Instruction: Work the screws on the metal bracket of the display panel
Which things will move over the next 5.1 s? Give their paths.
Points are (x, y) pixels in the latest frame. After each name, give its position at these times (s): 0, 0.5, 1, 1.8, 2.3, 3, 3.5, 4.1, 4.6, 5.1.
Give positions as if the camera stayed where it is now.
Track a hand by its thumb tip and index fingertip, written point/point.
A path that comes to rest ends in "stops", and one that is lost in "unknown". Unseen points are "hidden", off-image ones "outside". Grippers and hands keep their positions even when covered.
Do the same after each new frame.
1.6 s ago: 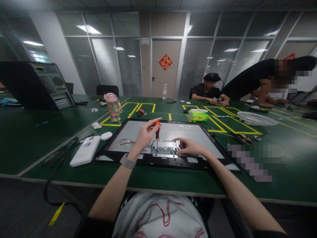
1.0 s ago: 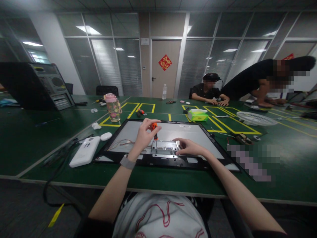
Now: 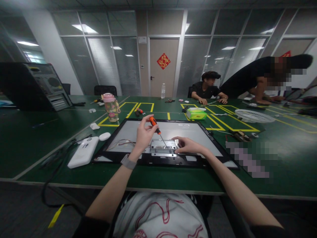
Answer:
orange and black screwdriver: (158, 130) (163, 133) (168, 136) (167, 134) (170, 136) (171, 133) (169, 135) stops
left hand: (157, 125)/(154, 116) (164, 131)/(161, 120) (168, 135)/(169, 125) (169, 125)/(172, 121) (173, 129)/(176, 120) (176, 133)/(177, 123) (172, 128)/(174, 124) (171, 127)/(175, 123) (172, 127)/(173, 123) (168, 125)/(173, 120)

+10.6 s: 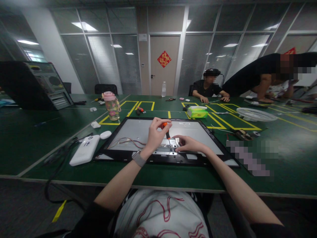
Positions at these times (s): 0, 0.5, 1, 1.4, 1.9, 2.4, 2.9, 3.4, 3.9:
left hand: (169, 124)/(171, 122) (169, 124)/(171, 120) (169, 124)/(170, 121) (169, 124)/(171, 121) (161, 124)/(169, 123) (171, 126)/(173, 122) (165, 122)/(169, 118) stops

